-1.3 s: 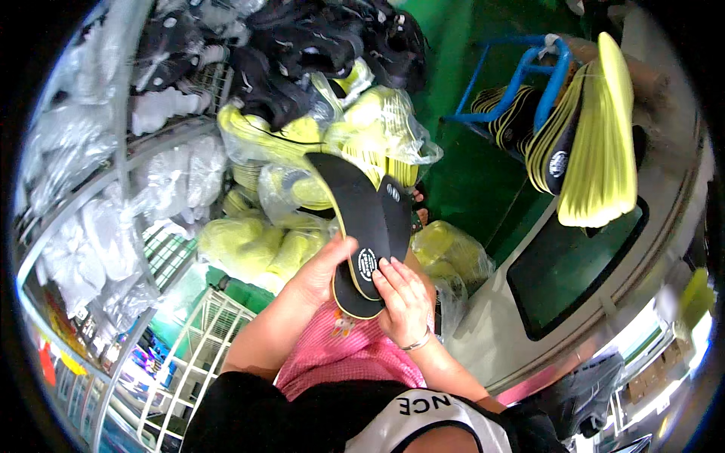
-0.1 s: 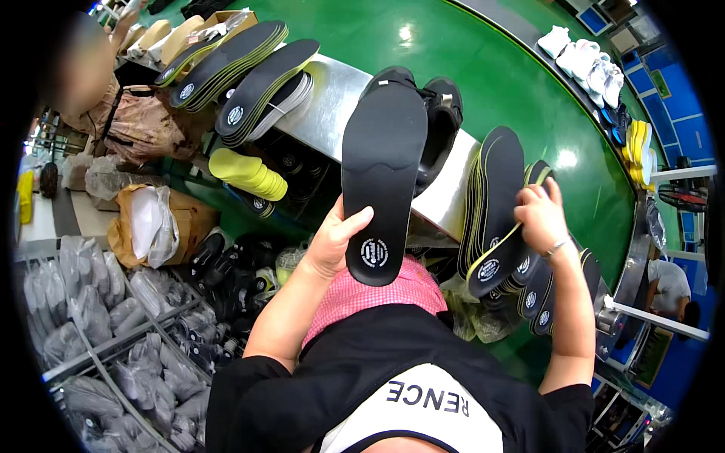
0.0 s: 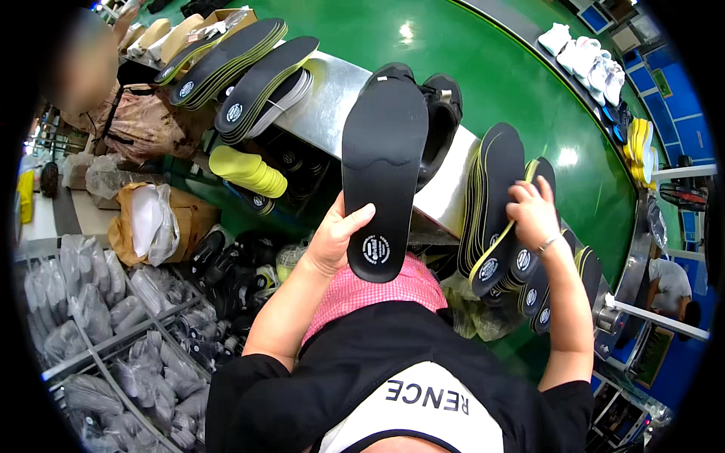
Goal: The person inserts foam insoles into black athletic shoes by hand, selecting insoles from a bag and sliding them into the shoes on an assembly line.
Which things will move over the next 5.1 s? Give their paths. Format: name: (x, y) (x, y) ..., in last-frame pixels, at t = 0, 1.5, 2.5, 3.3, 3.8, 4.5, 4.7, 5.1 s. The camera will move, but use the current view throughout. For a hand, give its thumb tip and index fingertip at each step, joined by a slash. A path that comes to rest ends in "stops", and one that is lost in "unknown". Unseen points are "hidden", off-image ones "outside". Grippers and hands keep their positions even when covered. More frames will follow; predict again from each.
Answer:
black insole with yellow underside: (383, 179) (421, 148) (373, 127) (380, 122) (381, 122) hidden hidden hidden
black insole with yellow underside: (506, 240) (480, 141) stops
black athletic shoe: (393, 77) (381, 98) (358, 95) (360, 106) (359, 107) (364, 106) (368, 103) (365, 112)
left hand: (372, 210)/(380, 178) (386, 102)/(390, 63) (376, 79)/(371, 78) (374, 84)/(375, 87) (373, 83)/(375, 88) (372, 80)/(374, 80) (372, 83)/(373, 82) (364, 98)/(367, 84)
right hand: (518, 218)/(514, 215) (435, 181)/(444, 178) (375, 157)/(391, 158) (369, 139)/(374, 145) (373, 152)/(374, 145) (356, 128)/(356, 129) (349, 122)/(353, 108) (345, 125)/(351, 114)

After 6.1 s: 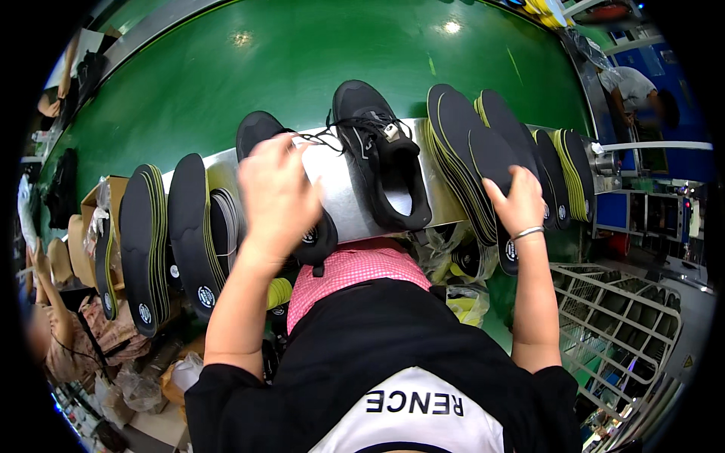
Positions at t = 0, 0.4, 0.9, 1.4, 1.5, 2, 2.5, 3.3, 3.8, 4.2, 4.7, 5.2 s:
black insole with yellow underside: (496, 176) (509, 164) (437, 235) (401, 197) (402, 192) (391, 171) hidden hidden hidden hidden hidden hidden
black athletic shoe: (379, 153) (380, 158) (371, 164) (366, 165) (368, 164) (366, 160) (375, 156) (372, 162) (370, 162) (351, 150) (354, 153) (342, 146)
left hand: (320, 176)/(310, 145) (400, 130)/(388, 112) (387, 130)/(384, 131) (386, 131)/(382, 129) (388, 130)/(384, 128) (396, 132)/(392, 130) (396, 127)/(392, 122) (394, 126)/(391, 123) (393, 135)/(385, 130) (378, 132)/(374, 128) (367, 127)/(364, 125) (378, 164)/(368, 132)
right hand: (488, 183)/(512, 170) (508, 188)/(523, 189) (441, 222)/(444, 228) (415, 256)/(440, 217) (425, 236)/(443, 223) (403, 197)/(409, 197) (418, 210)/(426, 199) (417, 234)/(420, 221) (381, 175)/(380, 175) unknown

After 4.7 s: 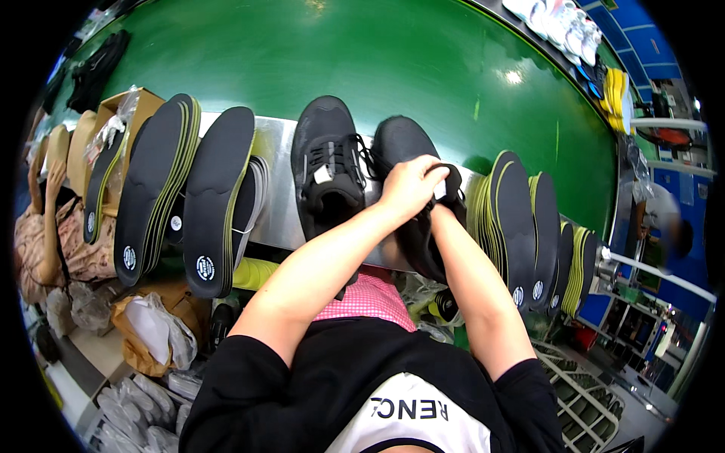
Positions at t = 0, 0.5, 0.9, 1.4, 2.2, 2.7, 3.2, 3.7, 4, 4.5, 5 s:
black athletic shoe: (330, 176) (330, 176) (330, 176) (330, 176) (330, 176) (330, 176) (340, 187) (335, 192) (342, 170) (313, 59) (313, 59)
black athletic shoe: (417, 187) (413, 178) (414, 178) (423, 190) (422, 205) (425, 182) (407, 190) (397, 180) (401, 147) (362, 59) (362, 59)
left hand: (444, 172)/(439, 166) (441, 213)/(446, 181) (438, 211)/(450, 188) (446, 205)/(458, 187) (160, 138)/(159, 125) (302, 192)/(286, 151) (350, 143)/(345, 148) (351, 152)/(351, 153) (127, 168)/(212, 97) unknown

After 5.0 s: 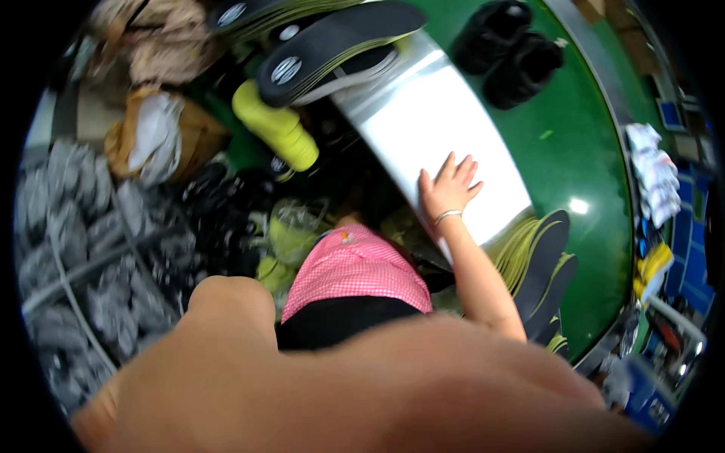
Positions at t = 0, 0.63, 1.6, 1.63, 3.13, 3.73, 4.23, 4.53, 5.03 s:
black athletic shoe: hidden (233, 265) (233, 265) (233, 265) (299, 150) (474, 160) (468, 155) (463, 160) (460, 163)
black athletic shoe: hidden (240, 219) (240, 219) (240, 219) (440, 172) (511, 190) stops
right hand: (424, 172)/(456, 154) (450, 169)/(470, 154) (267, 224)/(252, 228) (263, 224)/(249, 228) (406, 304)/(421, 295) (485, 261)/(510, 247) (489, 167)/(498, 158) (495, 157)/(490, 162) (495, 153)/(487, 158)

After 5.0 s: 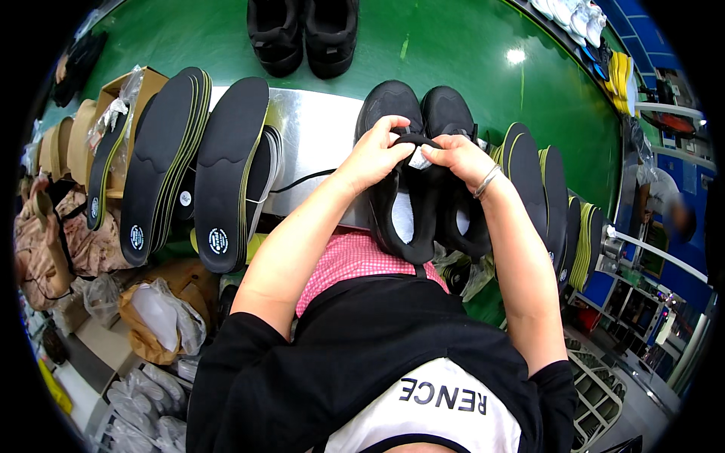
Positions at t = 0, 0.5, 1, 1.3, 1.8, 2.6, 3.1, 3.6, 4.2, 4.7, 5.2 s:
black athletic shoe: (399, 170) (382, 157) (379, 152) (379, 152) (379, 152) (379, 152) (379, 152) (379, 152) hidden hidden hidden
black athletic shoe: (457, 176) (457, 176) (457, 174) (455, 172) (453, 169) (459, 159) (471, 146) (441, 190) hidden hidden hidden
clear plastic bag of yellow insoles: (334, 278) (334, 278) (334, 278) (334, 278) (334, 278) (334, 278) (334, 278) (334, 278) (331, 279) (332, 286) (323, 301)
left hand: (409, 148)/(406, 126) (395, 151)/(411, 121) (467, 164)/(464, 133) (465, 160)/(457, 134) (475, 162)/(466, 134) (342, 355)/(344, 352) (386, 346)/(389, 343) (373, 314)/(372, 315) (356, 260)/(361, 261) (353, 273)/(357, 276) (342, 296)/(341, 293)
right hand: (420, 150)/(417, 155) (513, 175)/(512, 146) (479, 172)/(478, 164) (483, 165)/(476, 154) (486, 165)/(481, 152) (494, 128)/(491, 120) (497, 123)/(497, 108) (361, 257)/(360, 248) (323, 251)/(324, 244) (335, 255)/(339, 255) (327, 285)/(331, 288)

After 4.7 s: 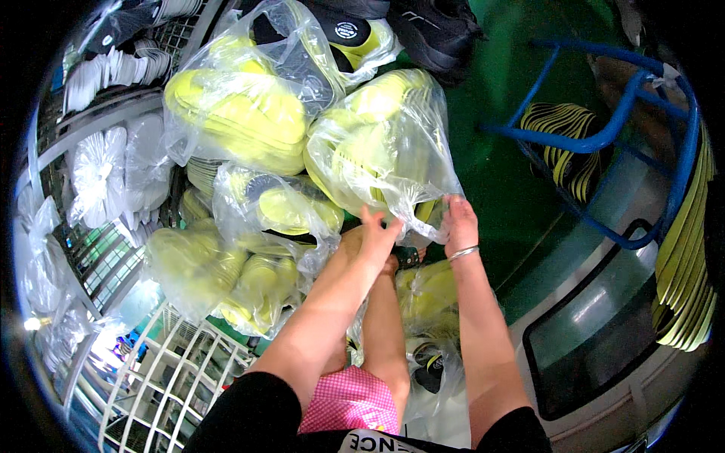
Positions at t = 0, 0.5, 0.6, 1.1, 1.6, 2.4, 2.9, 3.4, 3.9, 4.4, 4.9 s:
clear plastic bag of yellow insoles: (379, 153) (388, 159) (402, 162) (367, 159) (358, 187) (365, 195) (368, 201) (373, 193) (378, 185) (364, 198) (371, 189)
pair of yellow and black insoles: hidden hidden hidden hidden hidden hidden hidden hidden (411, 146) (368, 155) (392, 210)
left hand: (399, 215)/(379, 210) (382, 213)/(386, 207) (373, 213)/(378, 209) (348, 153)/(348, 165) (245, 193)/(235, 188) (357, 155)/(351, 145) (365, 159)/(351, 140) (384, 170)/(377, 156) (376, 142)/(357, 112) (329, 168)/(325, 163) (311, 173)/(314, 166)
right hand: (454, 197)/(446, 199) (448, 205)/(433, 209) (456, 208)/(439, 211) (437, 201)/(421, 205) (435, 245)/(417, 245) (377, 256)/(374, 233) (396, 172)/(403, 170) (410, 179)/(413, 175) (436, 156)/(432, 132) (410, 167)/(404, 147) (442, 235)/(459, 232)

